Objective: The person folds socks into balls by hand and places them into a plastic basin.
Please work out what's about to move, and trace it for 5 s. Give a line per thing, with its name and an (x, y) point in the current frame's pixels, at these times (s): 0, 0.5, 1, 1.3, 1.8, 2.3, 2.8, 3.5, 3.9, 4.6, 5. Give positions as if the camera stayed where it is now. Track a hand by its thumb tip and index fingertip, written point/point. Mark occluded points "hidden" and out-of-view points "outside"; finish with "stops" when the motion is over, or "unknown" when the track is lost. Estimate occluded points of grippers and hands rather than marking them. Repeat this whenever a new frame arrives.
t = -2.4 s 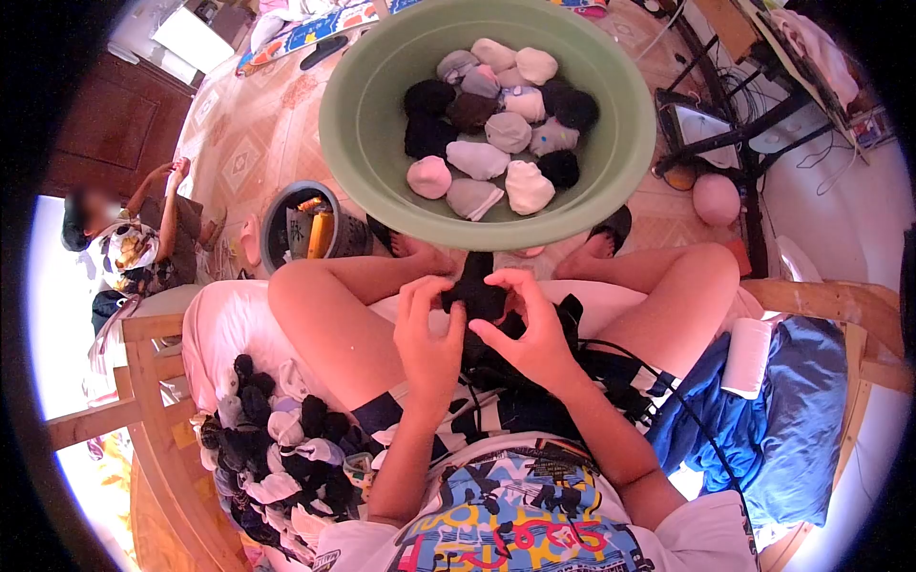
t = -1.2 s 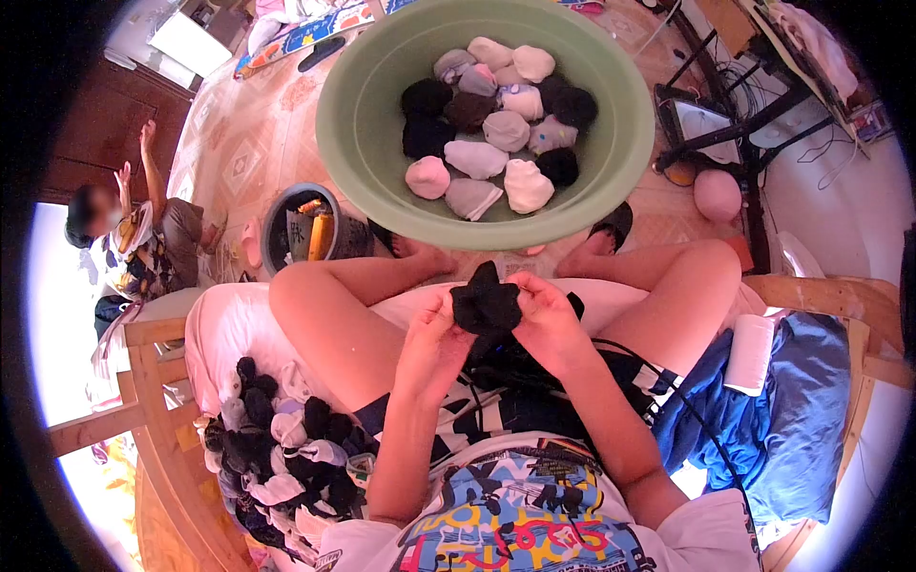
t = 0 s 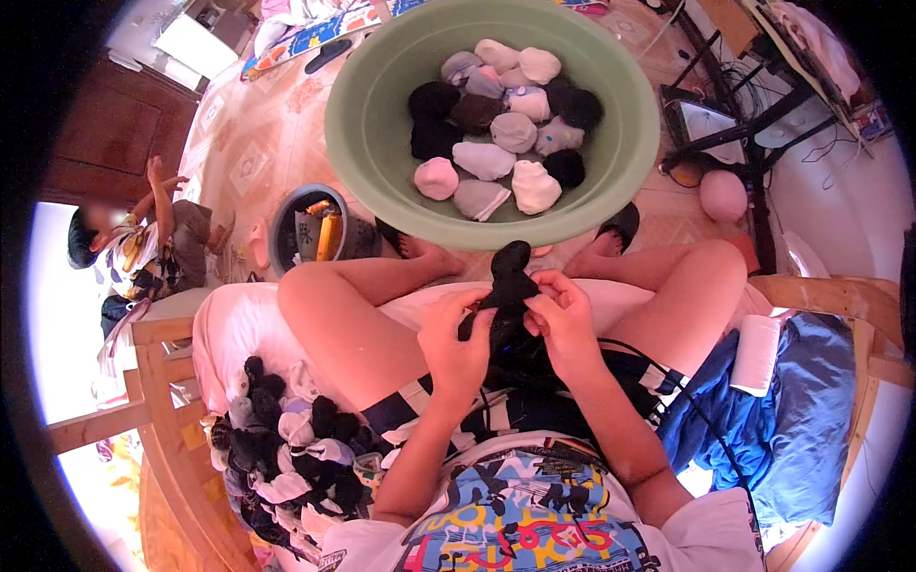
black sock: (510, 283) (508, 317) (498, 297) (499, 294) (503, 290) (513, 294) (508, 307) (503, 287) (497, 293) (498, 302) (487, 304)
left hand: (483, 314)/(478, 292) (481, 300)/(486, 293) (492, 303)/(471, 279) (502, 309)/(477, 282) (503, 309)/(492, 279) (492, 303)/(491, 282) (485, 297)/(495, 279) (499, 310)/(469, 272) (475, 302)/(468, 279) (474, 292)/(497, 281) (456, 285)/(459, 280)
right hand: (525, 298)/(529, 284) (533, 289)/(523, 288) (505, 307)/(504, 289) (521, 285)/(507, 284) (505, 306)/(516, 275) (531, 299)/(540, 273) (544, 298)/(534, 280) (508, 302)/(520, 265) (509, 311)/(517, 269) (532, 304)/(526, 279) (506, 315)/(511, 273)

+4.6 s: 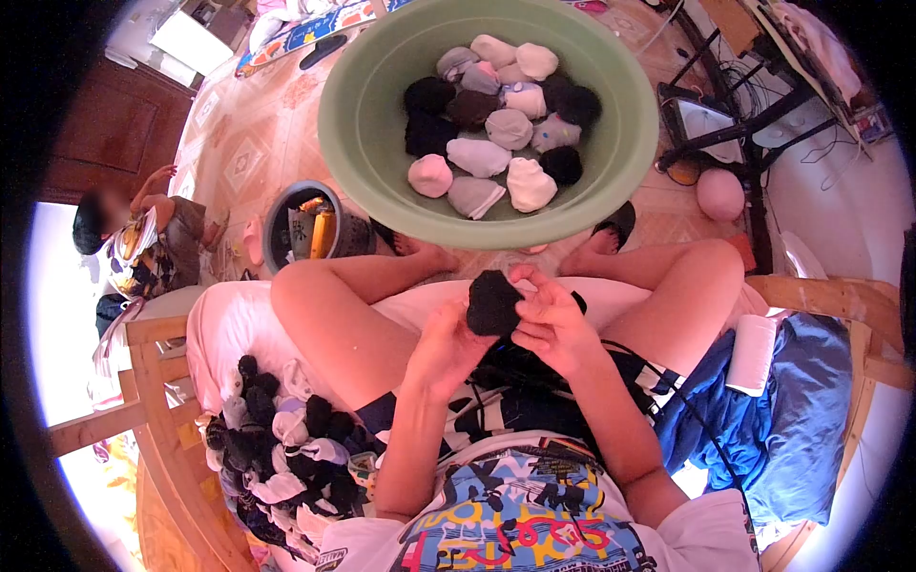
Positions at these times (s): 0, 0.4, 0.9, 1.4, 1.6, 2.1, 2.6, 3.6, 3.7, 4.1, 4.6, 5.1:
black sock: (492, 302) (480, 304) (502, 300) (478, 299) (446, 281) (556, 130) (583, 143) stops
white sock with purple flowers: (295, 378) (295, 378) (295, 378) (295, 378) (295, 378) hidden hidden (292, 379) (296, 377) (269, 367) (293, 382) (444, 354)
left hand: (468, 292)/(491, 281) (449, 285)/(452, 280) (509, 333)/(480, 278) (480, 325)/(457, 282) (450, 315)/(422, 255) (555, 146)/(555, 101) (578, 147)/(584, 108) (292, 378)/(282, 372) (294, 376)/(285, 370) (264, 366)/(259, 363) (259, 370)/(263, 362) (317, 336)/(328, 318)
right hand: (526, 304)/(520, 279) (500, 316)/(506, 273) (522, 302)/(524, 282) (539, 296)/(526, 287) (540, 294)/(532, 299) (554, 279)/(547, 282) (543, 287)/(539, 291) (537, 288)/(528, 294) (536, 290)/(528, 296) (503, 307)/(497, 312) (485, 326)/(480, 324) (523, 404)/(501, 260)

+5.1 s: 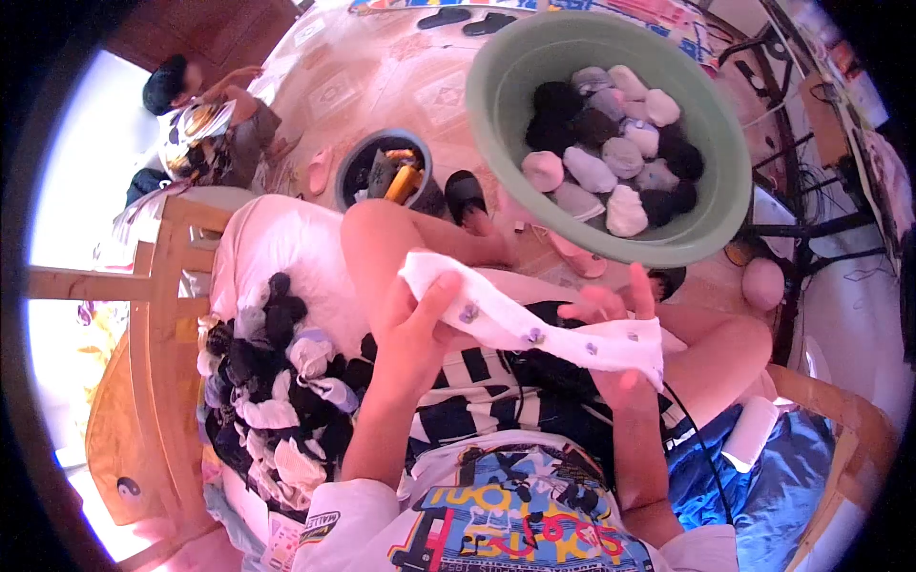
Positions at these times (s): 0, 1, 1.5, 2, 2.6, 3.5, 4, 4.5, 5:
white sock with purple flowers: (532, 332) (536, 296) (603, 309) (589, 315) (597, 308) (593, 306) (591, 309) stops
left hand: (440, 268)/(449, 257) (407, 227)/(423, 223) (591, 340)/(591, 319) (576, 319)/(576, 318) (557, 291)/(572, 289) (573, 313)/(574, 296) (563, 294)/(570, 288) (592, 325)/(583, 286) (578, 324)/(573, 303)
right hand: (630, 386)/(629, 264) (652, 309)/(640, 310) (610, 313)/(597, 309) (606, 328)/(607, 318) (637, 315)/(624, 305) (593, 331)/(625, 289) (638, 316)/(628, 309) (612, 339)/(631, 301) (592, 337)/(615, 308)

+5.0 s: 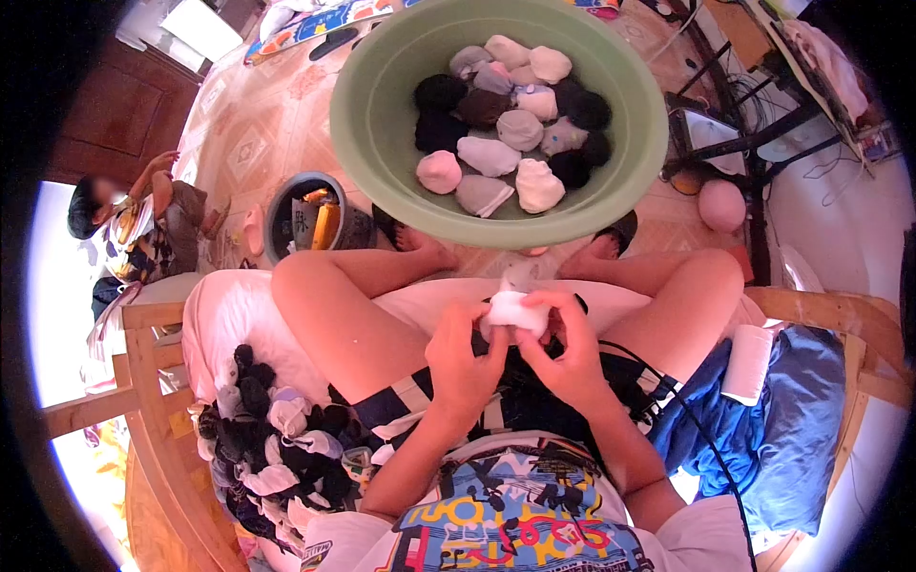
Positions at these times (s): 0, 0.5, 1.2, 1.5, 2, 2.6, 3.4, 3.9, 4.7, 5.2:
white sock with purple flowers: (514, 312) (511, 312) (514, 309) (514, 306) (521, 305) (514, 330) (519, 312) (515, 312) (507, 328) (508, 337)
left hand: (499, 326)/(484, 308) (485, 309)/(483, 298) (509, 324)/(488, 291) (495, 323)/(483, 302) (497, 324)/(478, 298) (470, 330)/(485, 295) (494, 322)/(485, 303) (497, 338)/(485, 311) (463, 321)/(476, 291) (467, 311)/(477, 299)
right hand: (515, 337)/(529, 300) (543, 307)/(540, 297) (533, 344)/(544, 291) (521, 330)/(543, 291) (557, 302)/(549, 292) (572, 329)/(532, 305) (525, 339)/(537, 290) (522, 338)/(563, 277) (549, 315)/(541, 285) (559, 332)/(543, 310)

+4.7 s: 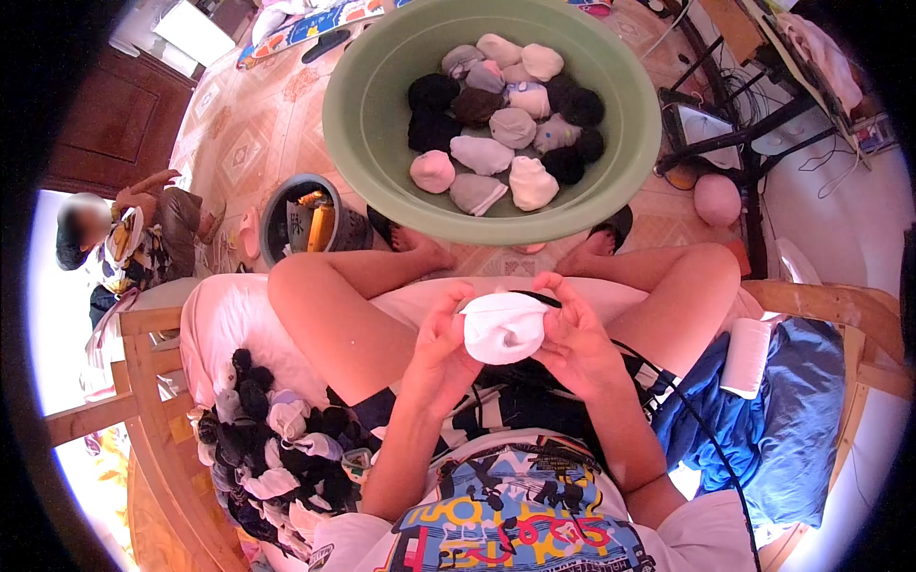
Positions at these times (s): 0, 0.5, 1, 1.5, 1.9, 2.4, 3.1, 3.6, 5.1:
white sock with purple flowers: (502, 326) (503, 335) (517, 305) (510, 298) (512, 294) (506, 292) (507, 295) (505, 317) (507, 306)
left hand: (457, 320)/(470, 289) (462, 309)/(471, 297) (504, 327)/(484, 284) (499, 318)/(478, 291) (506, 315)/(490, 292) (500, 315)/(481, 292) (487, 304)/(453, 276) (463, 315)/(482, 284) (500, 315)/(493, 288)
right hand: (544, 312)/(536, 282) (554, 329)/(538, 307) (542, 329)/(548, 288) (512, 334)/(534, 285) (528, 312)/(543, 275) (527, 309)/(540, 277) (532, 301)/(548, 272) (545, 309)/(543, 288) (517, 329)/(521, 297)

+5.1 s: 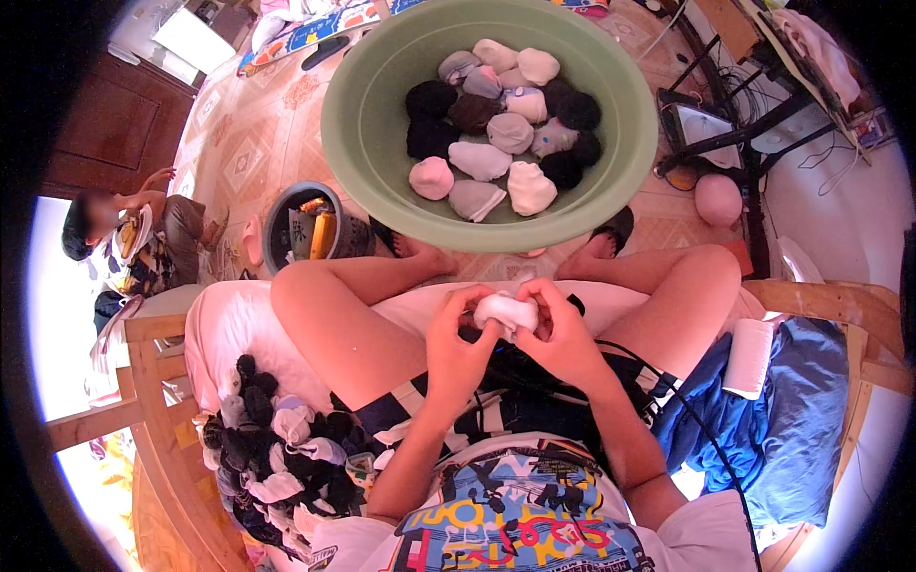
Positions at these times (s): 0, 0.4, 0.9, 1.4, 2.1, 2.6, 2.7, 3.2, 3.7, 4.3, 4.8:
white sock with purple flowers: (505, 312) (509, 298) (509, 295) (506, 306) (501, 339) (510, 312) (508, 308) (506, 306) (501, 300) (497, 303) (501, 309)
left hand: (499, 320)/(492, 293) (498, 318)/(489, 291) (501, 312)/(481, 288) (488, 311)/(483, 287) (450, 337)/(459, 310) (501, 326)/(478, 292) (493, 319)/(474, 285) (492, 317)/(476, 291) (491, 316)/(482, 293) (480, 311)/(462, 286) (484, 317)/(474, 302)
right hand: (515, 334)/(519, 302) (527, 311)/(538, 279) (531, 302)/(539, 278) (535, 297)/(549, 285) (549, 303)/(545, 306) (543, 320)/(539, 293) (538, 322)/(537, 290) (529, 318)/(527, 291) (520, 312)/(536, 282) (518, 312)/(534, 284) (517, 320)/(531, 279)

